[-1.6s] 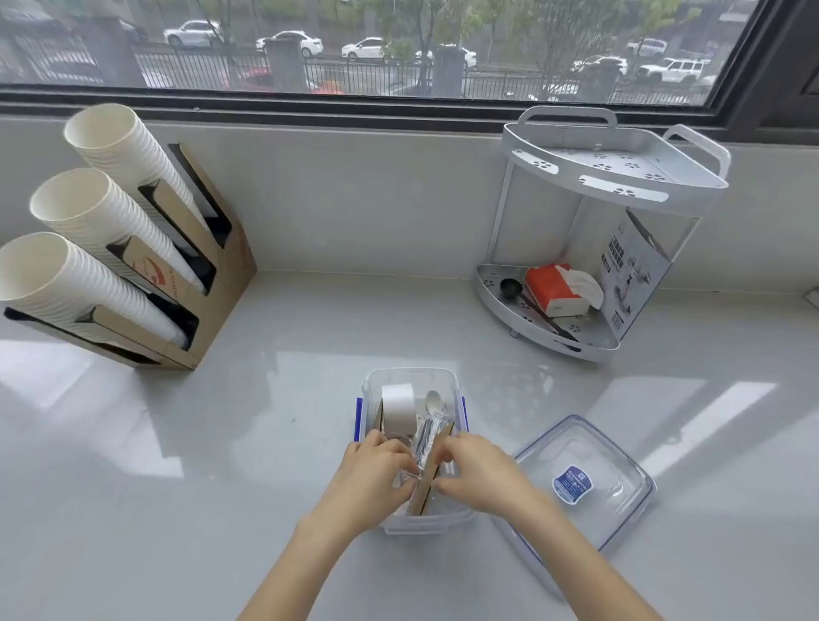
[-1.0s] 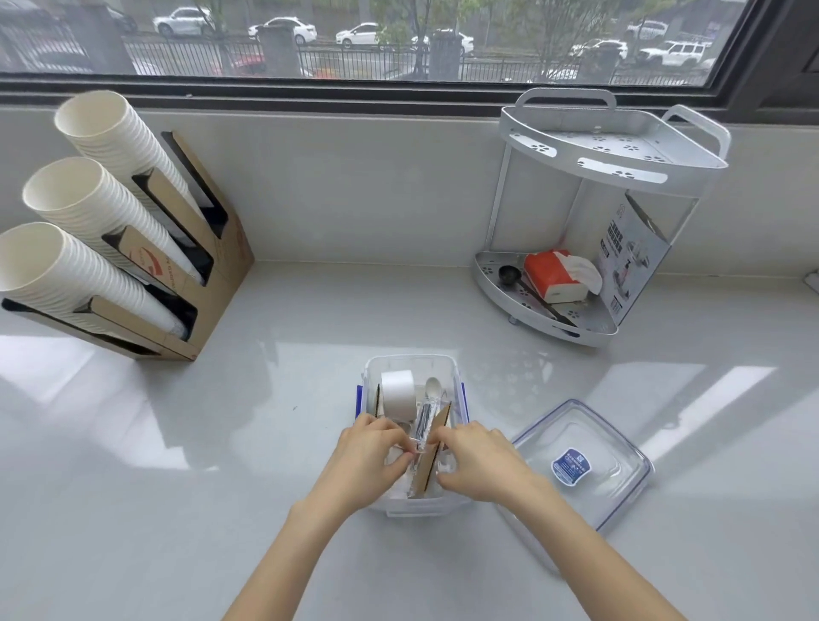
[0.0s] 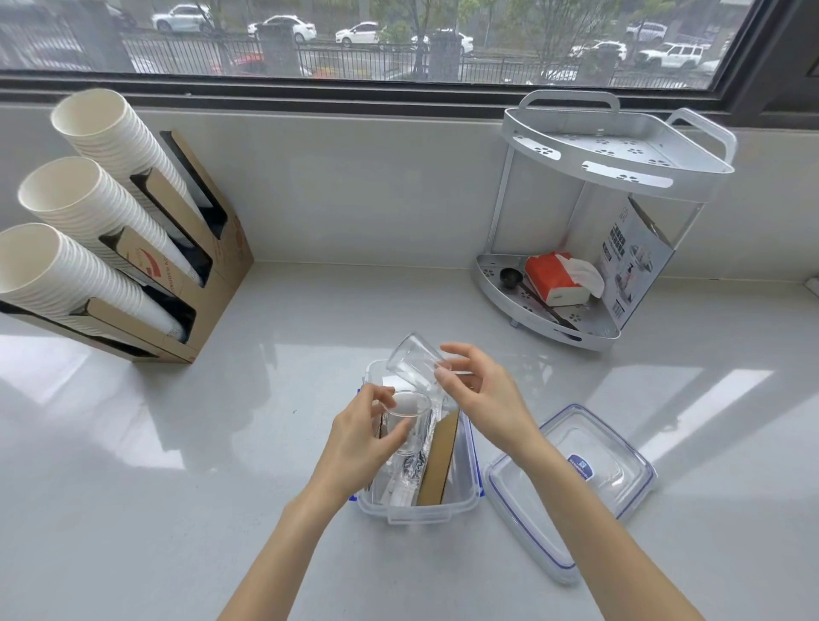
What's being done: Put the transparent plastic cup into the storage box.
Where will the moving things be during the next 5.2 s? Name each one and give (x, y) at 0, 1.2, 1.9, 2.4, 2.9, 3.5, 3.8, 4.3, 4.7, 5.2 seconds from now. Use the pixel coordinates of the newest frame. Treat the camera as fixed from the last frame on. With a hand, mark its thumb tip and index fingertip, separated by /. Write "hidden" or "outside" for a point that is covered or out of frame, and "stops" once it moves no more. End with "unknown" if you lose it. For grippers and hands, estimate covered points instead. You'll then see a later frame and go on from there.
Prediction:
transparent plastic cup: (404, 417) (379, 403) (365, 400) (365, 391) (371, 399) (380, 402) (371, 398) (359, 401) (367, 407) (382, 424)
transparent plastic cup: (417, 362) (382, 396) hidden hidden hidden hidden hidden hidden hidden hidden
transparent plastic cup: hidden hidden hidden (423, 388) (413, 358) (389, 390) hidden hidden hidden hidden
left hand: (409, 417)/(395, 407) (390, 414)/(366, 370) (380, 412)/(360, 370) (379, 401)/(358, 362) (385, 408)/(368, 367) (396, 413)/(378, 366) (389, 411)/(369, 363) (373, 412)/(350, 373) (384, 419)/(363, 383) (397, 424)/(390, 398)
right hand: (433, 368)/(435, 345) (422, 400)/(415, 379) (397, 438)/(402, 420) (440, 380)/(434, 382) (426, 353)/(419, 353) (400, 397)/(390, 395) (401, 393)/(382, 385) (431, 399)/(415, 395) (385, 408)/(384, 376) (404, 409)/(401, 403)

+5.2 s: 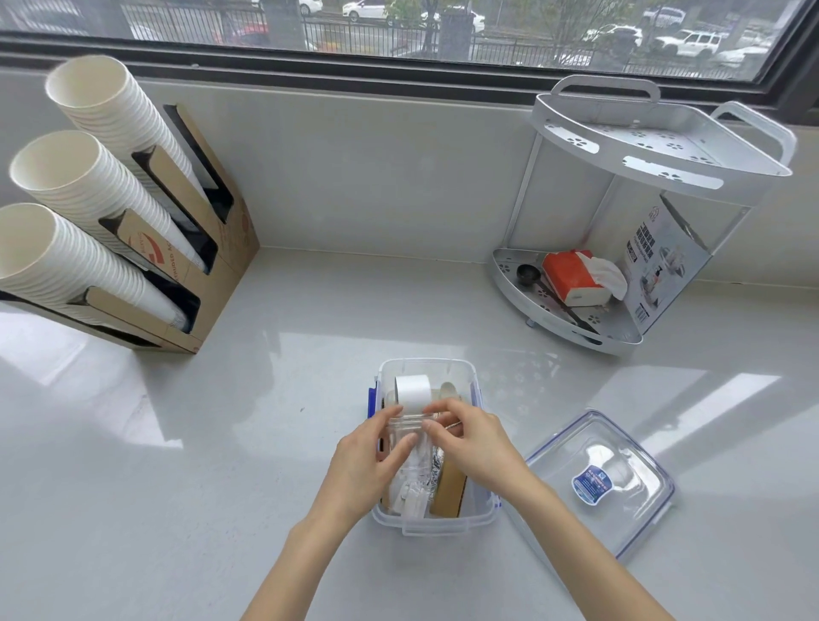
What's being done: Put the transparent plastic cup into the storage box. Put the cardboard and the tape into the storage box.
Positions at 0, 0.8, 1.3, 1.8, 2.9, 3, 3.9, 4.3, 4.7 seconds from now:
brown cardboard piece: (449, 488) (449, 488) (466, 451) (452, 436) (384, 449) (384, 449) (387, 436) (386, 483) (386, 483)
left hand: (415, 432)/(407, 402) (418, 426)/(410, 408) (472, 474)/(457, 465) (439, 450)/(444, 454) (387, 453)/(385, 438) (388, 454)/(386, 441) (403, 442)/(386, 425) (411, 406)/(401, 362) (407, 396)/(404, 360)
right hand: (422, 415)/(418, 409) (440, 425)/(433, 420) (475, 432)/(460, 429) (453, 437)/(436, 418) (396, 452)/(375, 428) (399, 454)/(374, 434) (437, 409)/(427, 389) (419, 402)/(422, 395) (420, 402)/(420, 385)

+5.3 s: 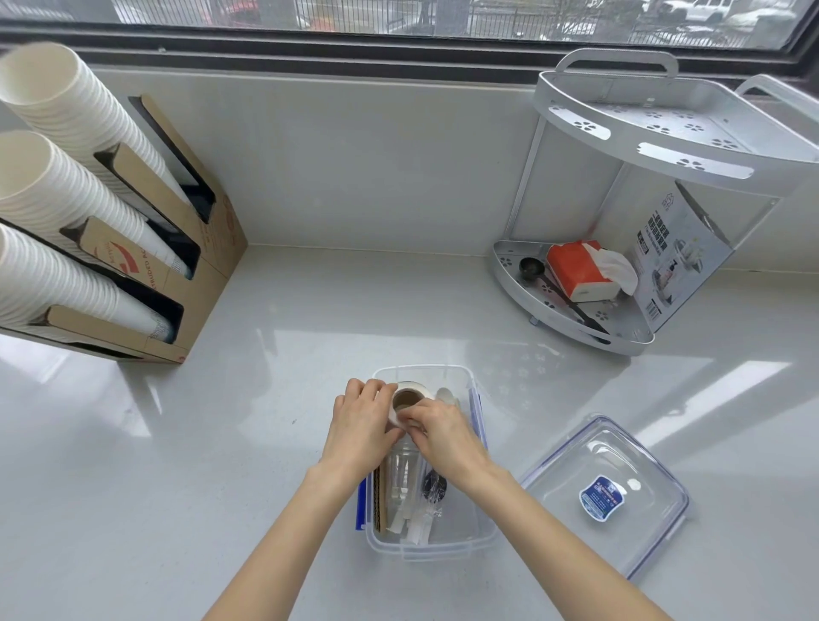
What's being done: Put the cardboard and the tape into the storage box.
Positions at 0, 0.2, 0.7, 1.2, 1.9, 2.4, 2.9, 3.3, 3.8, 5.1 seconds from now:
transparent plastic cup: (403, 472) (403, 472) (405, 484) (404, 483) (403, 481) (404, 479) (405, 479) (411, 479) (419, 477) (418, 483)
wrapped plastic cutlery bundle: (434, 483) (434, 483) (435, 473) (435, 463) (438, 461) (440, 464) (448, 463) (454, 462) (455, 459) (456, 468)
left hand: (401, 414)/(395, 376) (399, 415)/(400, 385) (422, 438)/(415, 413) (408, 436)/(411, 424) (403, 437)/(409, 426) (401, 436)/(409, 429) (399, 440)/(408, 432) (405, 441)/(412, 431) (426, 451)/(424, 411) (426, 451)/(425, 411)
right hand: (406, 415)/(396, 413) (409, 418)/(392, 416) (450, 452)/(441, 456) (450, 482)/(427, 436) (447, 493)/(421, 436) (447, 484)/(415, 442) (450, 471)/(428, 452) (455, 466)/(446, 452) (439, 451)/(436, 415) (457, 473)/(455, 437)

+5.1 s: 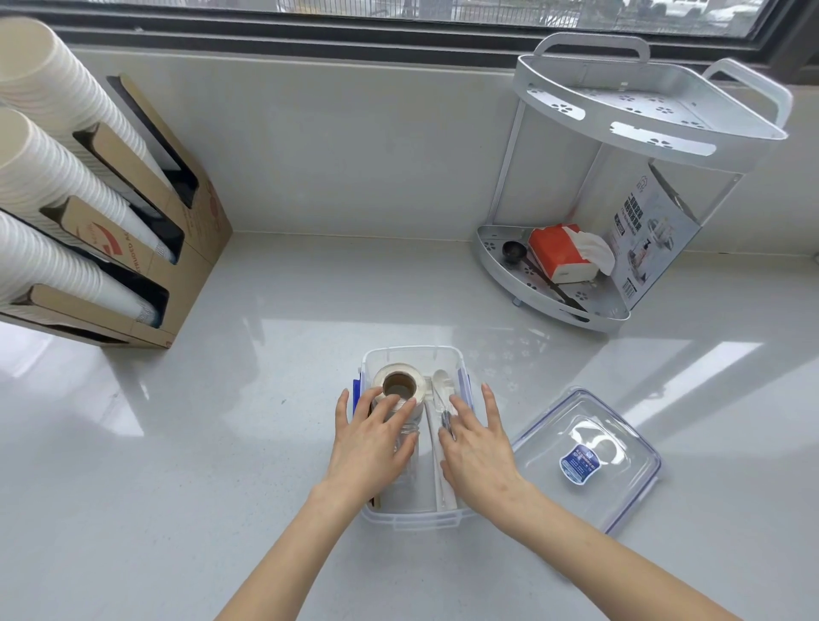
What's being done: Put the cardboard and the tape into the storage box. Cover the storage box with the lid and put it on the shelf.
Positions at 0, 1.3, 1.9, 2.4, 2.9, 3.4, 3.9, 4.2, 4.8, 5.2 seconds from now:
clear lid with blue seal: (577, 476) (577, 476) (577, 476) (577, 476) (577, 476) (570, 476) (598, 445) (566, 415) (429, 424) (420, 431)
left hand: (413, 423)/(411, 386) (403, 430)/(389, 379) (373, 443)/(361, 395) (396, 430)/(379, 385) (537, 435)/(528, 396) (541, 468)/(515, 430) (557, 432)/(535, 392) (508, 417)/(500, 378) (384, 452)/(364, 409) (375, 458)/(360, 422)
right hand: (443, 444)/(441, 411) (463, 421)/(449, 383) (466, 430)/(467, 389) (502, 430)/(503, 401) (632, 477)/(664, 458) (621, 490)/(648, 475) (654, 460)/(661, 432) (621, 421)/(630, 384) (473, 412)/(479, 373) (466, 418)/(467, 381)

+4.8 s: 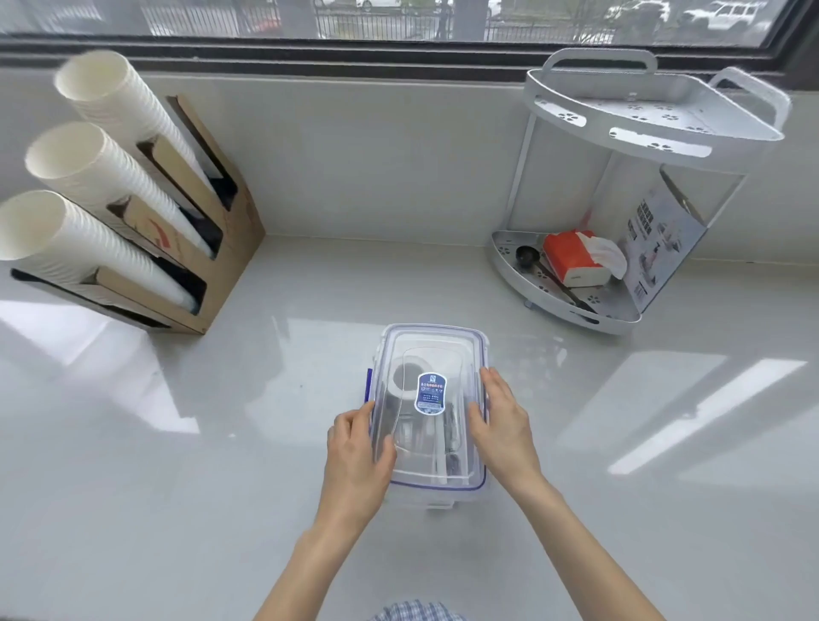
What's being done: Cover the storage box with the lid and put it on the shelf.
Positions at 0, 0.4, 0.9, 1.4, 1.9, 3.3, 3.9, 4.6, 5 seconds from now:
clear storage box with blue latches: (429, 429) (429, 429) (429, 429) (429, 429) (429, 429) (420, 427) (420, 426) (444, 360) (482, 240)
clear lid with blue seal: (430, 406) (422, 413) (423, 414) (422, 415) (422, 415) (422, 415) (421, 414) (444, 344) (482, 218)
left hand: (386, 428)/(370, 389) (378, 434)/(367, 402) (376, 414)/(365, 392) (378, 415)/(367, 399) (378, 414)/(369, 399) (374, 411)/(373, 392) (378, 414)/(370, 413) (394, 343)/(399, 363) (422, 220)/(427, 244)
right hand: (473, 398)/(481, 363) (466, 404)/(470, 371) (465, 406)/(472, 387) (462, 408)/(489, 403) (466, 405)/(473, 400) (473, 403)/(476, 401) (465, 410)/(476, 402) (493, 339)/(491, 359) (540, 212)/(535, 227)

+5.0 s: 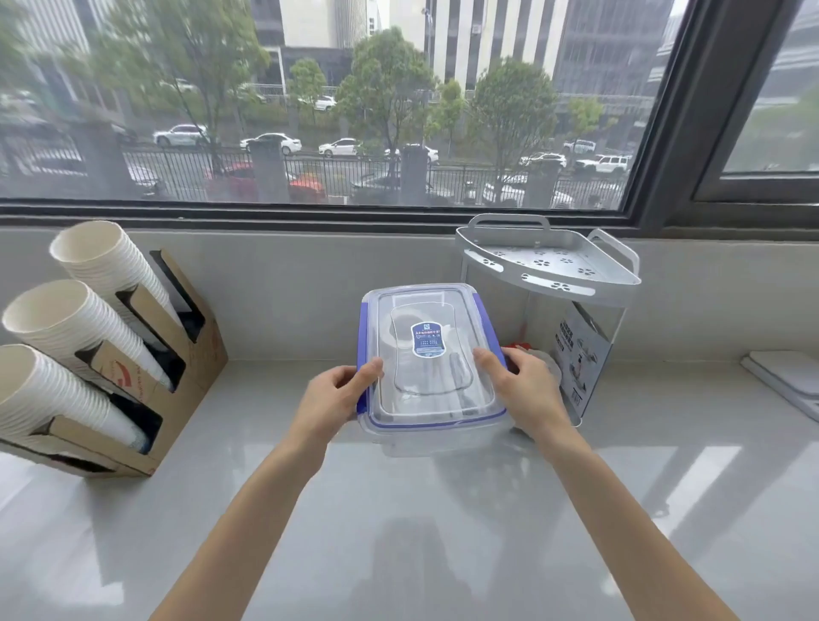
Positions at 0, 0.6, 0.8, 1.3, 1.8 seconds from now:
clear storage box with blue latches: (430, 373) (498, 241) (530, 222) (568, 195) (562, 215)
clear lid with blue seal: (429, 353) (494, 214) (526, 194) (568, 174) (561, 196)
left hand: (379, 357)/(385, 375) (437, 221)/(448, 240) (477, 203)/(485, 218) (534, 197)/(538, 201) (534, 216)/(541, 223)
right hand: (475, 345)/(474, 355) (545, 202)/(539, 224) (575, 178)/(572, 205) (612, 155)/(607, 162) (596, 181)/(593, 183)

